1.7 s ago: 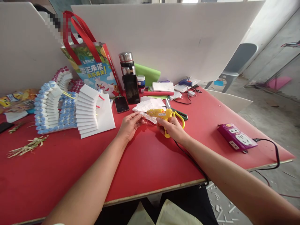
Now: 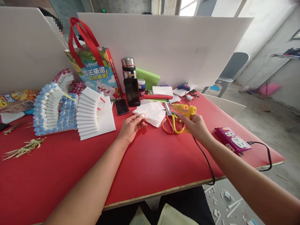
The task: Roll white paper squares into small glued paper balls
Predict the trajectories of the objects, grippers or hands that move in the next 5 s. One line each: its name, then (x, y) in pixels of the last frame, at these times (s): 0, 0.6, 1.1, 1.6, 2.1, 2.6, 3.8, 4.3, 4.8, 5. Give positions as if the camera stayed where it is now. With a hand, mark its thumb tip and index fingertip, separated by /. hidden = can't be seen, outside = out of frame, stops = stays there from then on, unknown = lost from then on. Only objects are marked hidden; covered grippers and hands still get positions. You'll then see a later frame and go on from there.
yellow hot glue gun: (187, 112) (193, 115) (197, 117) stops
small rolled white paper ball: (143, 116) (144, 117) (144, 118) (146, 119) stops
left hand: (143, 117)/(145, 115) (144, 117)/(147, 115) (144, 118)/(147, 116) (146, 119)/(147, 119) (146, 120)/(148, 121) (147, 119)/(147, 122) (150, 123)/(149, 119) (150, 121)/(149, 118) stops

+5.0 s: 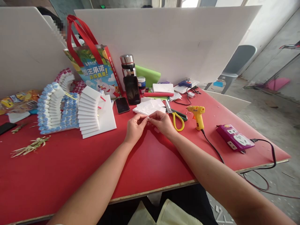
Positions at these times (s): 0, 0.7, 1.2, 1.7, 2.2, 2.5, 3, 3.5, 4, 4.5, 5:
scissors with red and yellow handles: (172, 114) (172, 114) (172, 114) (168, 108) (172, 115) (166, 111) (155, 121) (155, 121) (155, 122) (155, 121) (171, 112)
small rolled white paper ball: (148, 117) (146, 114) (148, 116) (144, 114) (139, 110) (139, 111) (139, 115) (140, 117) (140, 118) (140, 114) (142, 112)
left hand: (149, 118)/(149, 118) (144, 114)/(145, 112) (144, 113)/(147, 113) (143, 115)/(145, 112) (138, 113)/(140, 110) (137, 114)/(138, 109) (136, 114)/(136, 111) (140, 115)/(141, 112) (140, 115)/(140, 113) (139, 113)/(142, 113) (141, 114)/(142, 110)
right hand: (148, 119)/(150, 119) (150, 115)/(148, 109) (148, 119)/(148, 117) (162, 116)/(164, 111) (172, 120)/(173, 115) (161, 117)/(164, 107) (152, 127)/(154, 117) (150, 127)/(153, 118) (149, 127)/(152, 119) (151, 124)/(154, 118) (168, 114)/(172, 111)

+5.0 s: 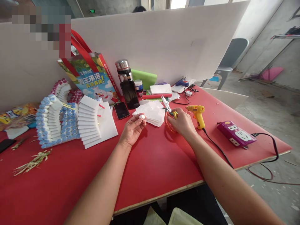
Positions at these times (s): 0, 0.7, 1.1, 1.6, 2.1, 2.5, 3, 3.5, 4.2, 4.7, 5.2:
scissors with red and yellow handles: (171, 114) (171, 115) (175, 123) stops
small rolled white paper ball: (142, 117) (146, 120) (150, 122) (147, 121) (148, 121) (147, 121) (135, 117) (132, 124) hidden hidden hidden
white paper square: hidden hidden hidden hidden hidden hidden (151, 110) (147, 110) (148, 124) (151, 129) (151, 131)
left hand: (142, 119)/(143, 115) (148, 122)/(147, 118) (152, 124)/(151, 119) (150, 122)/(151, 120) (151, 123)/(150, 120) (150, 123)/(148, 120) (138, 120)/(136, 118) (134, 125)/(133, 123) (118, 111)/(136, 113) (140, 120)/(142, 120) (135, 122)/(139, 121)
right hand: (168, 116)/(172, 112) (172, 121)/(176, 120) (162, 116)/(166, 121) (149, 121)/(152, 125) (147, 118)/(151, 125) (145, 122)/(151, 125) (156, 109)/(155, 113) (146, 121)/(147, 116) (151, 118)/(150, 116) (147, 123)/(146, 119) (150, 122)/(145, 121)

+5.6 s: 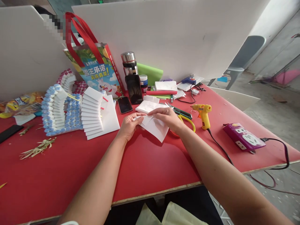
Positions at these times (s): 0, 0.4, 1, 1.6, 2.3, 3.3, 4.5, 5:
white paper square: (155, 126) (157, 127) (157, 125) (161, 130) (160, 129) (161, 131) (160, 125) (150, 120)
left hand: (145, 117)/(146, 116) (146, 117)/(148, 118) (140, 119)/(145, 119) (146, 120)/(149, 120) (149, 121)/(150, 121) (150, 123)/(150, 122) (150, 118)/(150, 114) (150, 121)/(149, 127)
right hand: (155, 116)/(149, 116) (151, 120)/(152, 120) (157, 120)/(152, 117) (152, 118)/(151, 119) (154, 123)/(153, 121) (146, 121)/(148, 129) (152, 118)/(155, 121) (153, 122)/(155, 125)

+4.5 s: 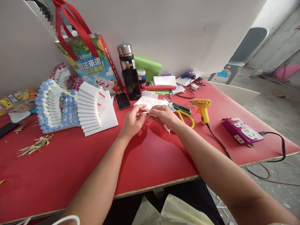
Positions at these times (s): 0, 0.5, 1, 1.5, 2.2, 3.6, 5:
white paper square: (158, 121) (148, 116) (163, 126) (148, 116) (163, 126) (161, 129) (158, 124)
left hand: (148, 113)/(148, 109) (149, 117)/(147, 123) (150, 118)/(149, 123) (148, 117)/(147, 123) (147, 117)/(148, 121) (148, 115)/(149, 118) (147, 112)/(149, 110)
right hand: (150, 114)/(153, 117) (152, 117)/(153, 121) (151, 116)/(154, 119) (151, 119)/(152, 122) (152, 117)/(152, 119) (152, 117)/(151, 120) (151, 107)/(150, 112)

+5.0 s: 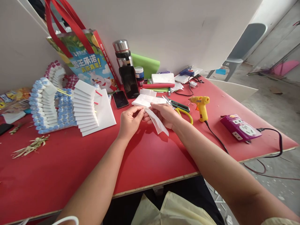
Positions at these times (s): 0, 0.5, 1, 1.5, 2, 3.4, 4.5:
right hand: (149, 105)/(148, 110) (148, 108)/(148, 109) (148, 111)/(149, 111) (147, 112)/(149, 112) (147, 112)/(148, 114) (148, 103)/(148, 109) (148, 111)/(149, 113)

